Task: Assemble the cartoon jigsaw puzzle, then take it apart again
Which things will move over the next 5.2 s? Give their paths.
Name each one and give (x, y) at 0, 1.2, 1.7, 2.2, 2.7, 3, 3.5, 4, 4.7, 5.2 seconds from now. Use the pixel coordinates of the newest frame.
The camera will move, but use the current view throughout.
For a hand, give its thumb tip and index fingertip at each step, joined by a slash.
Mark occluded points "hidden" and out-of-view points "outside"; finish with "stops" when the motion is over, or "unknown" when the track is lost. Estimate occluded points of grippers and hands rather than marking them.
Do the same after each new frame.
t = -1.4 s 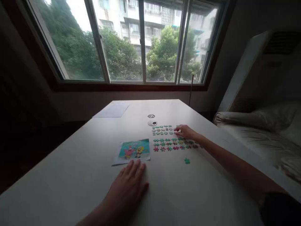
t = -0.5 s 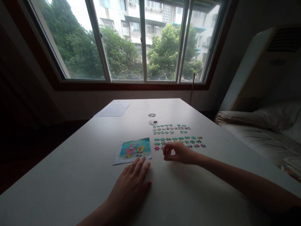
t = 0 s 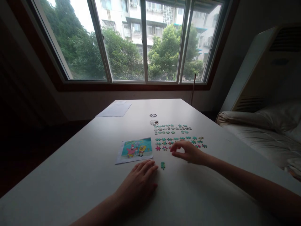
light green jigsaw corner piece: (177, 128) (177, 128) (177, 128) (177, 128) (177, 128) (177, 128) (177, 128) (177, 128) (177, 128) (165, 159)
right hand: (172, 154)/(172, 153) (189, 159)/(186, 156) (193, 163)/(189, 158) (192, 161)/(190, 157) (193, 162)/(190, 157) (190, 147)/(189, 146) (179, 129)/(178, 128) (177, 130)/(176, 128) (177, 131)/(176, 128) (167, 162)/(165, 157)

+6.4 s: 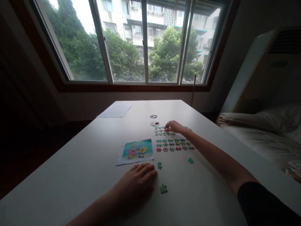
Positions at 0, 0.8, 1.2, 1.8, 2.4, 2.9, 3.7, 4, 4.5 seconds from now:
light green jigsaw corner piece: (166, 130) (166, 129) (184, 173) (197, 177) (196, 177) (199, 181) (198, 180) (196, 178) (189, 178)
left hand: (149, 186)/(158, 174) (149, 186)/(158, 174) (149, 186)/(158, 174) (150, 185)/(158, 175) (149, 184)/(158, 174) (150, 184)/(158, 173) (153, 181)/(156, 164) (152, 180)/(157, 164) (154, 198)/(163, 191)
right hand: (166, 131)/(165, 130) (167, 132)/(164, 130) (187, 177)/(184, 173) (209, 189)/(198, 172) (201, 183)/(195, 178) (207, 185)/(201, 179) (204, 185)/(201, 179) (201, 184)/(202, 180) (191, 184)/(190, 176)

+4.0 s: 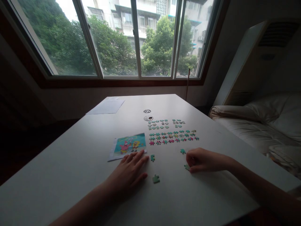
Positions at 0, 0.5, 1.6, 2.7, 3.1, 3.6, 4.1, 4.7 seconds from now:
light green jigsaw corner piece: (156, 180) (158, 181) (167, 171) (155, 182) stops
light green jigsaw corner piece: (187, 168) (180, 168) (190, 172) stops
left hand: (145, 172)/(150, 158) (146, 189)/(155, 181) (162, 190)/(170, 171) (145, 189)/(157, 187) (144, 180)/(152, 168) (146, 179)/(155, 161) stops
right hand: (191, 173)/(193, 169) (182, 173)/(181, 166) (194, 180)/(189, 172) (196, 177)/(193, 170) (190, 162)/(190, 159) (186, 155)/(183, 151) (185, 154)/(184, 151) (184, 150)/(182, 147)

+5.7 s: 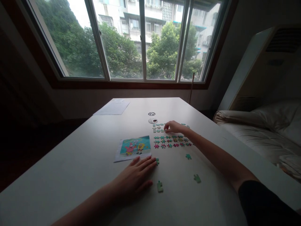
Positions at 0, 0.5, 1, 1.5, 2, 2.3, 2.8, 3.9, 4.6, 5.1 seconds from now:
teal jigsaw edge piece: (166, 131) (164, 132) (169, 163) (171, 162) (168, 162) (163, 162) stops
right hand: (166, 132)/(165, 131) (167, 136)/(163, 135) (170, 163)/(171, 162) (174, 162)/(171, 158) (170, 165)/(169, 160) (165, 164)/(164, 160) (164, 164)/(163, 161) (166, 162)/(163, 160) (166, 161)/(163, 157) (189, 157)/(184, 149)

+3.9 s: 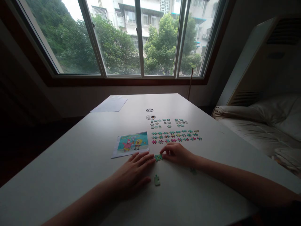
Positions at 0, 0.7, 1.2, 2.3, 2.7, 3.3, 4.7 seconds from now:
green jigsaw edge piece: (169, 126) (169, 126) (169, 126) (169, 126) (170, 126) (170, 126) (174, 153)
left hand: (150, 180)/(157, 161) (150, 176)/(157, 162) (149, 174)/(156, 162) (150, 160)/(154, 154) (150, 162)/(155, 158) stops
right hand: (164, 157)/(161, 155) (163, 156)/(161, 152) (186, 152)/(182, 144) (176, 128)/(174, 128) (171, 129)/(170, 127) (171, 129)/(170, 127) (178, 149)/(175, 148)

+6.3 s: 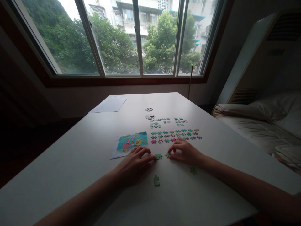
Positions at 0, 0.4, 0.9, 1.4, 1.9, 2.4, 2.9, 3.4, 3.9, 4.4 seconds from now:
teal-green jigsaw edge piece: (159, 126) (159, 126) (159, 126) (160, 126) (160, 127) (160, 128) (166, 152) (173, 166) (173, 166) (165, 158)
right hand: (170, 158)/(169, 154) (172, 144)/(171, 144) (164, 127)/(162, 125) (161, 128)/(159, 126) (162, 130)/(159, 128) (161, 130)/(160, 128) (168, 154)/(165, 155) (179, 161)/(178, 159) (174, 174)/(173, 165) (167, 165)/(164, 157)

